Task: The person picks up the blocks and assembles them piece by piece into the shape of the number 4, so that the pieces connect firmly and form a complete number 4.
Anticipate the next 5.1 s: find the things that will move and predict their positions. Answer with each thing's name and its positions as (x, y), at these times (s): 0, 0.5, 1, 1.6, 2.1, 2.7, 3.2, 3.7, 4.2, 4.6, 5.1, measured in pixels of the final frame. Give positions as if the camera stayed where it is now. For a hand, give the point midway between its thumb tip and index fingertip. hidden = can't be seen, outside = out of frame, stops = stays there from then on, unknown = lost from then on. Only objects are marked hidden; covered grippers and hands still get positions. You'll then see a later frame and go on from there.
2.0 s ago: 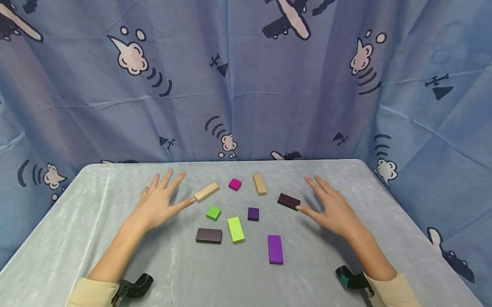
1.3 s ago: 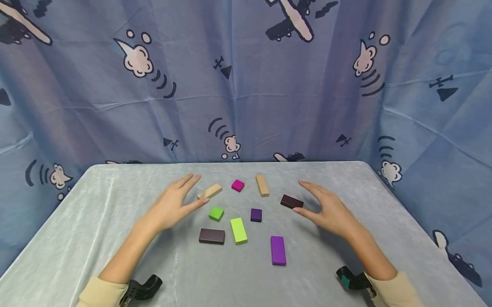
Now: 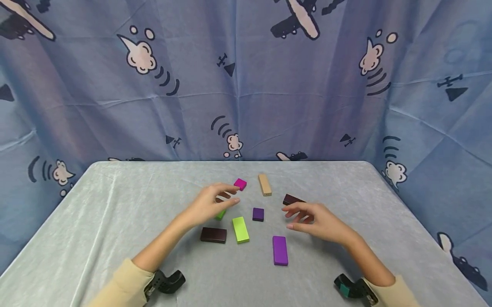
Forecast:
lime green rectangular block: (241, 230) (241, 230) (241, 230) (241, 230) (241, 229) (240, 229) (240, 230) (245, 232) (252, 234) stops
left hand: (247, 195) (254, 205) (258, 213) (256, 226) (253, 229) (251, 230) (250, 230) (254, 232) (261, 234) (262, 233) (259, 231)
right hand: (293, 218) (290, 235) (291, 243) (290, 248) (290, 250) (289, 249) (289, 246) stops

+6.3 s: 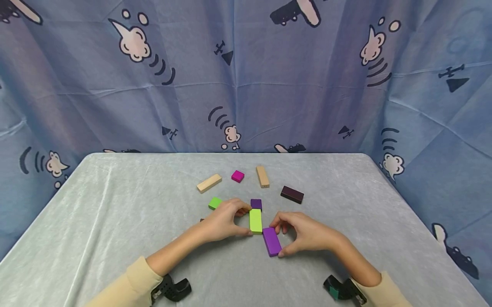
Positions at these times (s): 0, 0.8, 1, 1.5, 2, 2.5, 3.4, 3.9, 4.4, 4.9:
purple rectangular block: (272, 241) (272, 243) (270, 243) (269, 243) (268, 243) (266, 243) (261, 243) stops

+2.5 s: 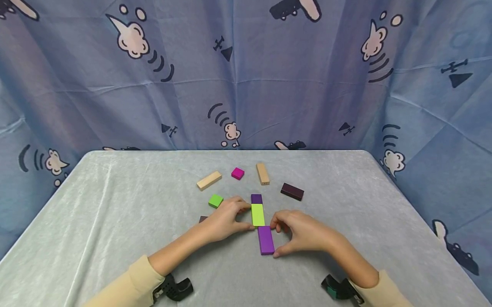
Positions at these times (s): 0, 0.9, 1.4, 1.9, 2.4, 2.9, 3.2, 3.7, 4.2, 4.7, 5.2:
right hand: (281, 243) (276, 244) (275, 244) (275, 243) (278, 240) (283, 227) (287, 213) (293, 192) (299, 182) (298, 181) (297, 185)

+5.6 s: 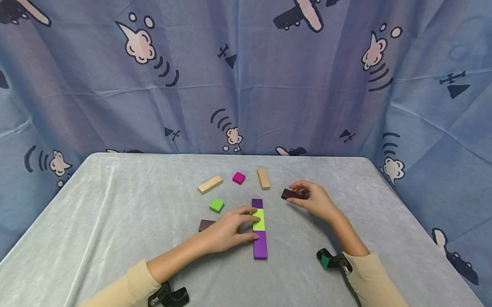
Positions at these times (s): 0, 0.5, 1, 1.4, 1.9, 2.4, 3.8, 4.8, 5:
dark brown rectangular block: (294, 196) (294, 195) (294, 195) (291, 196) (286, 198) (282, 201) (274, 204) stops
right hand: (296, 193) (298, 195) (299, 195) (295, 196) (291, 198) (285, 200) (279, 204) stops

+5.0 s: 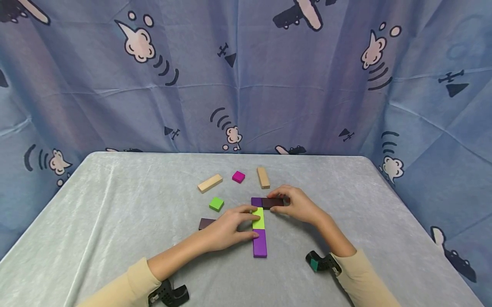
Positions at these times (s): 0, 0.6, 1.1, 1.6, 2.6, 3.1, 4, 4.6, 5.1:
right hand: (277, 204) (277, 201) (275, 201) (272, 204) (268, 210) (268, 213) stops

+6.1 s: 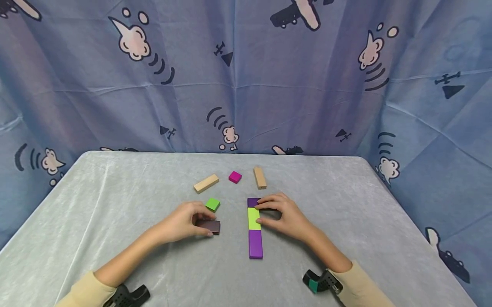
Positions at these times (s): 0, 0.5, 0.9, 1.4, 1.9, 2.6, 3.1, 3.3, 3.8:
dark brown rectangular block: (208, 227) (208, 228) (210, 228) (214, 227) (222, 222) (233, 211) (236, 205) (237, 204) (236, 201)
left hand: (223, 226) (222, 228) (224, 227) (228, 226) (236, 222) (247, 211) (251, 206) (251, 205) (251, 202)

